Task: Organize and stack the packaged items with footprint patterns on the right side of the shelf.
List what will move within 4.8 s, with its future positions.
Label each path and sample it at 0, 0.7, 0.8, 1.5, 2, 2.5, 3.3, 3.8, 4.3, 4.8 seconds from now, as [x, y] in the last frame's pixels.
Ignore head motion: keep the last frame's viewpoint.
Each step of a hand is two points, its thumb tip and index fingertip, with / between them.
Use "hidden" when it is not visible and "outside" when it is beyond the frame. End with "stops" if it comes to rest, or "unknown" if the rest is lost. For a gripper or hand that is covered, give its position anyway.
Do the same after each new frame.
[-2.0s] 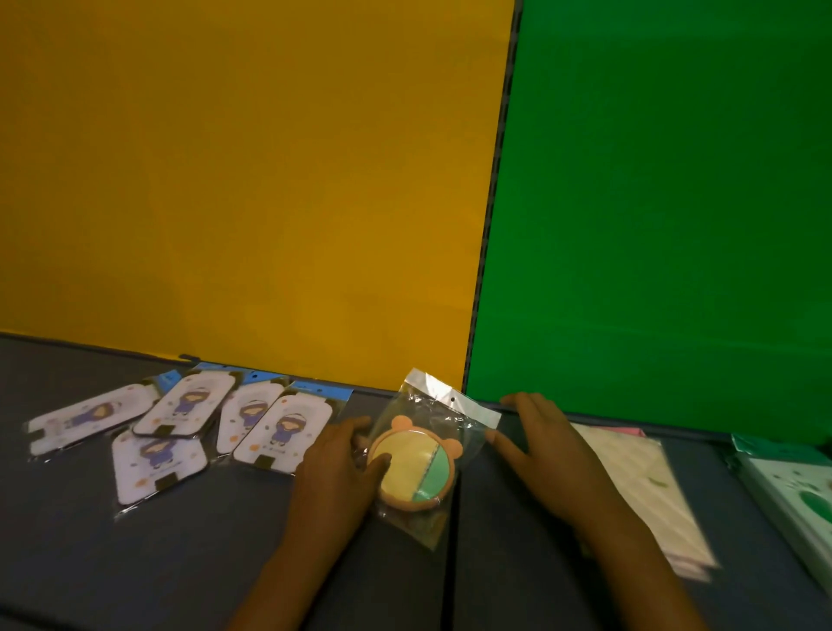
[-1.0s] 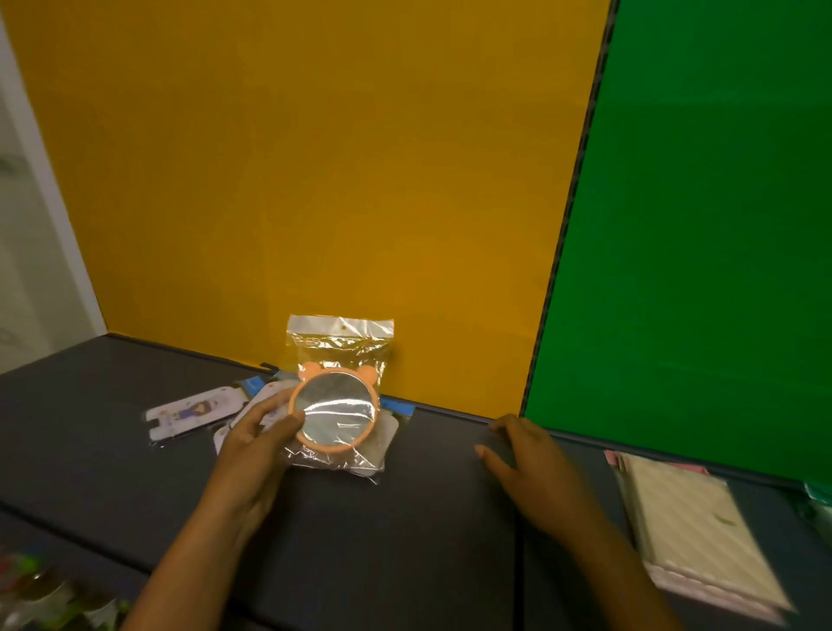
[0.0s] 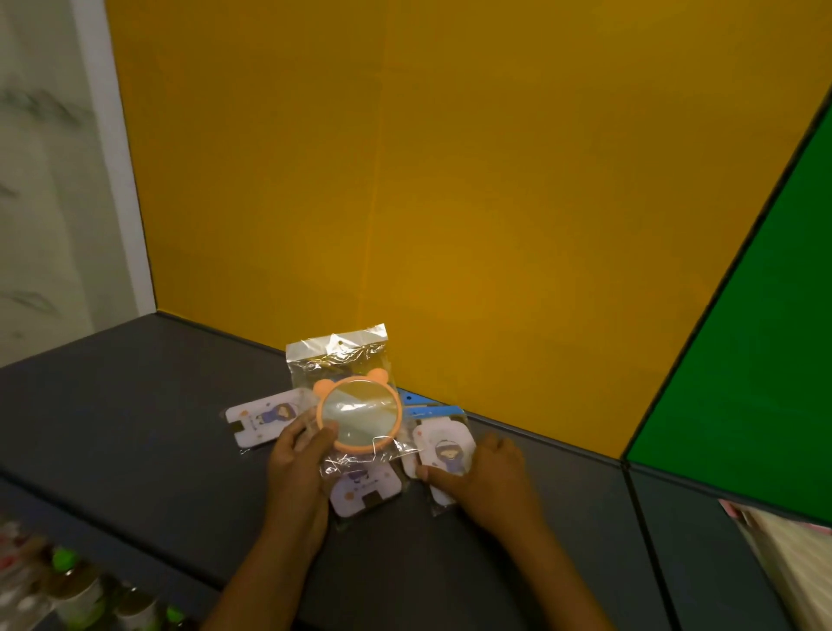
orange bear-ear mirror in clear bag: [359, 412] [400, 411] [433, 421] outside outside outside outside outside outside outside
lilac cartoon character packet: [446, 454] [531, 459] [567, 470] outside outside outside outside outside outside outside
left hand: [333, 424]/[326, 407] [382, 420]/[358, 391] [415, 431]/[391, 397] outside/[753, 588] outside outside outside outside outside outside
right hand: [419, 467]/[473, 440] [571, 480]/[568, 442] [610, 496]/[610, 452] outside outside outside outside outside outside outside

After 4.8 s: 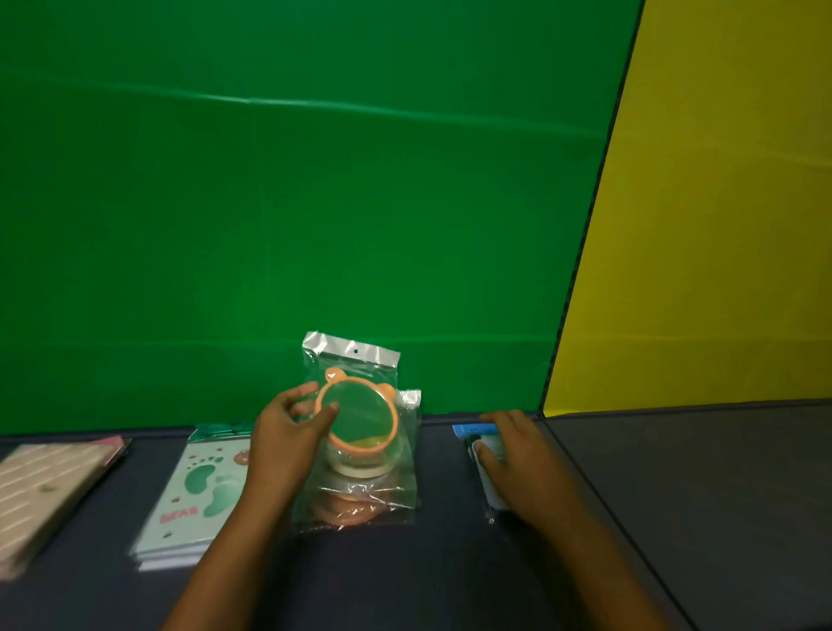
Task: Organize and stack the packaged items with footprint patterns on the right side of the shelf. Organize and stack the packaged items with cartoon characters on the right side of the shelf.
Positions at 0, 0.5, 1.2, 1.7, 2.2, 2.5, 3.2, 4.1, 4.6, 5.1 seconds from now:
orange bear-ear mirror in clear bag: [356, 414] [358, 433] [358, 425] stops
left hand: [335, 406]/[319, 386] [338, 425]/[317, 410] [319, 411]/[298, 387] [273, 469]/[252, 438] [123, 604]/[92, 547] outside unknown
right hand: [477, 436]/[482, 412] [467, 433]/[470, 409] [446, 423]/[455, 396] [378, 451]/[391, 415] [301, 544]/[320, 481] outside/[163, 529] unknown

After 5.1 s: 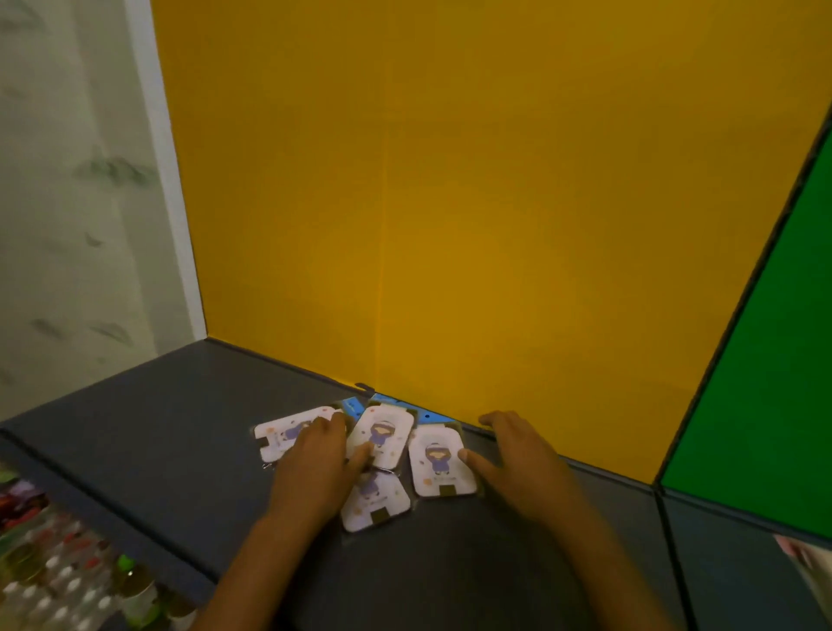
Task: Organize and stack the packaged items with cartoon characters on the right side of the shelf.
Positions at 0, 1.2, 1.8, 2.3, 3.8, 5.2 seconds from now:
lilac cartoon character packet: [439, 459] [435, 457] [431, 454] [488, 484] hidden hidden
lilac cartoon character packet: [381, 435] [361, 402] [355, 388] [381, 395] outside outside
left hand: [372, 437]/[353, 414] [340, 406]/[334, 393] [331, 408]/[329, 391] [354, 427]/[355, 402] outside outside
right hand: [457, 447]/[476, 408] [432, 451]/[461, 455] [409, 468]/[458, 437] [505, 466]/[500, 467] unknown

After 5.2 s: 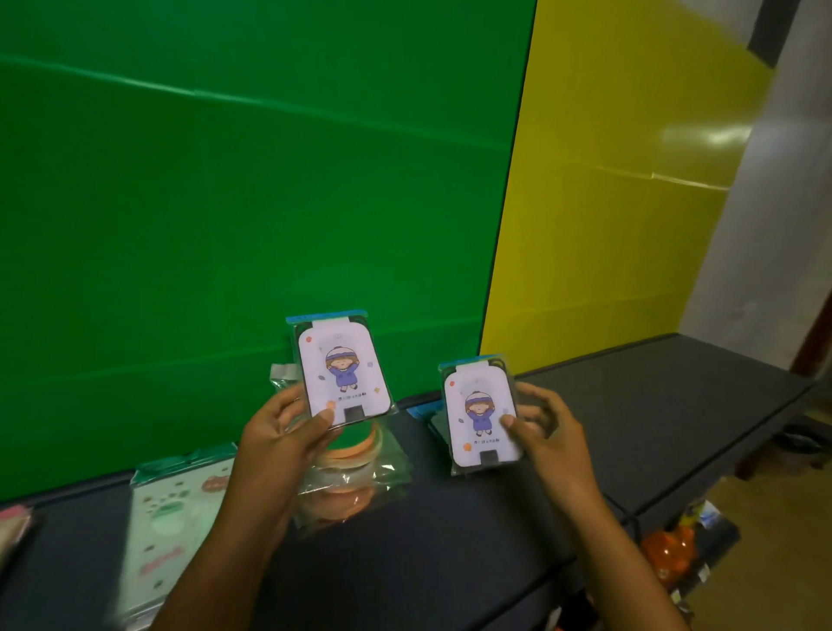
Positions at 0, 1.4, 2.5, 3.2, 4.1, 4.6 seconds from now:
lilac cartoon character packet: [480, 414] [477, 433] hidden hidden hidden hidden
lilac cartoon character packet: [342, 370] [475, 385] [496, 418] [488, 427] hidden hidden
left hand: [334, 414]/[325, 387] [452, 417]/[444, 392] [482, 430]/[469, 412] [384, 457]/[353, 427] unknown
right hand: [505, 419]/[514, 390] [508, 417]/[504, 400] [539, 418]/[542, 409] [473, 430]/[478, 401] unknown

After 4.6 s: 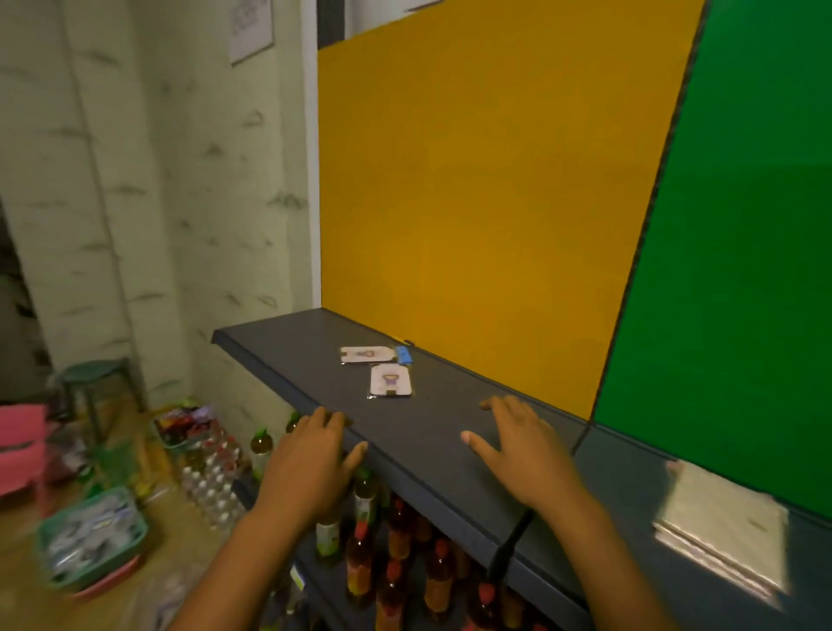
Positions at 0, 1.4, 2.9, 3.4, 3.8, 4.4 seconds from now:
lilac cartoon character packet: [390, 380] [367, 362] [372, 361] [382, 364] [393, 366] [518, 437]
lilac cartoon character packet: [369, 354] [363, 349] [340, 325] [341, 332] [357, 338] [445, 381]
left hand: [369, 436]/[355, 414] [341, 344]/[342, 331] [323, 332]/[322, 322] [324, 341]/[332, 330] [334, 352]/[340, 335] [400, 408]/[410, 378]
right hand: [462, 426]/[478, 397] [367, 356]/[386, 352] [368, 372]/[398, 370] [400, 366]/[416, 367] [424, 379]/[424, 373] [578, 500]/[579, 473]

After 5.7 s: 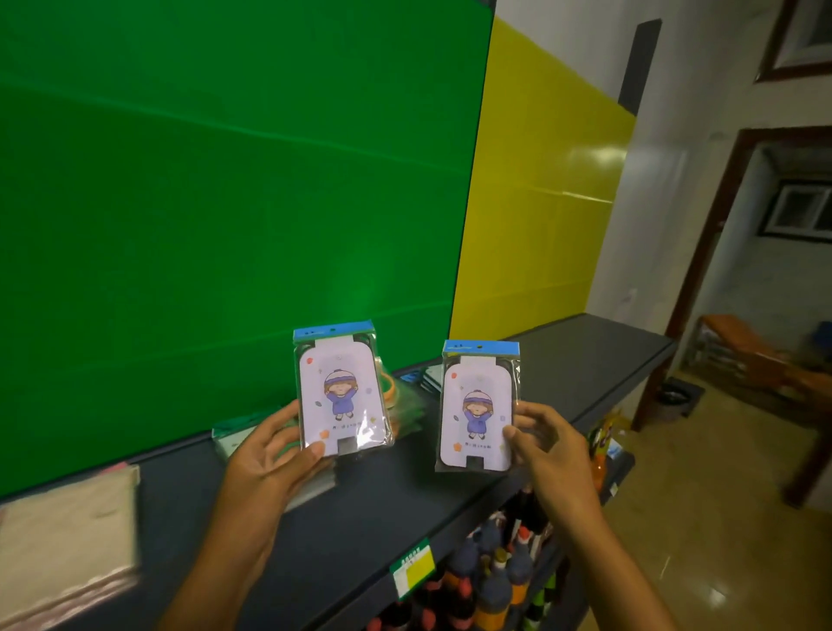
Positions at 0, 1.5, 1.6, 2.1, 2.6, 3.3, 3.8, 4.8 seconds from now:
lilac cartoon character packet: [477, 411] [490, 357] [489, 361] [497, 362] hidden hidden hidden hidden
lilac cartoon character packet: [341, 393] [439, 337] [444, 340] [470, 335] [469, 367] [467, 371] [467, 371] hidden
left hand: [324, 452]/[313, 406] [440, 368]/[433, 343] [445, 370]/[437, 346] [467, 356]/[462, 336] [468, 373]/[454, 363] [455, 361]/[435, 343] [321, 496]/[286, 473] [2, 565]/outside
right hand: [510, 429]/[509, 411] [477, 367]/[470, 367] [475, 371]/[470, 371] [492, 362]/[488, 352] [506, 359]/[502, 358] [482, 360]/[479, 345] [395, 448]/[387, 418] [106, 495]/[99, 495]

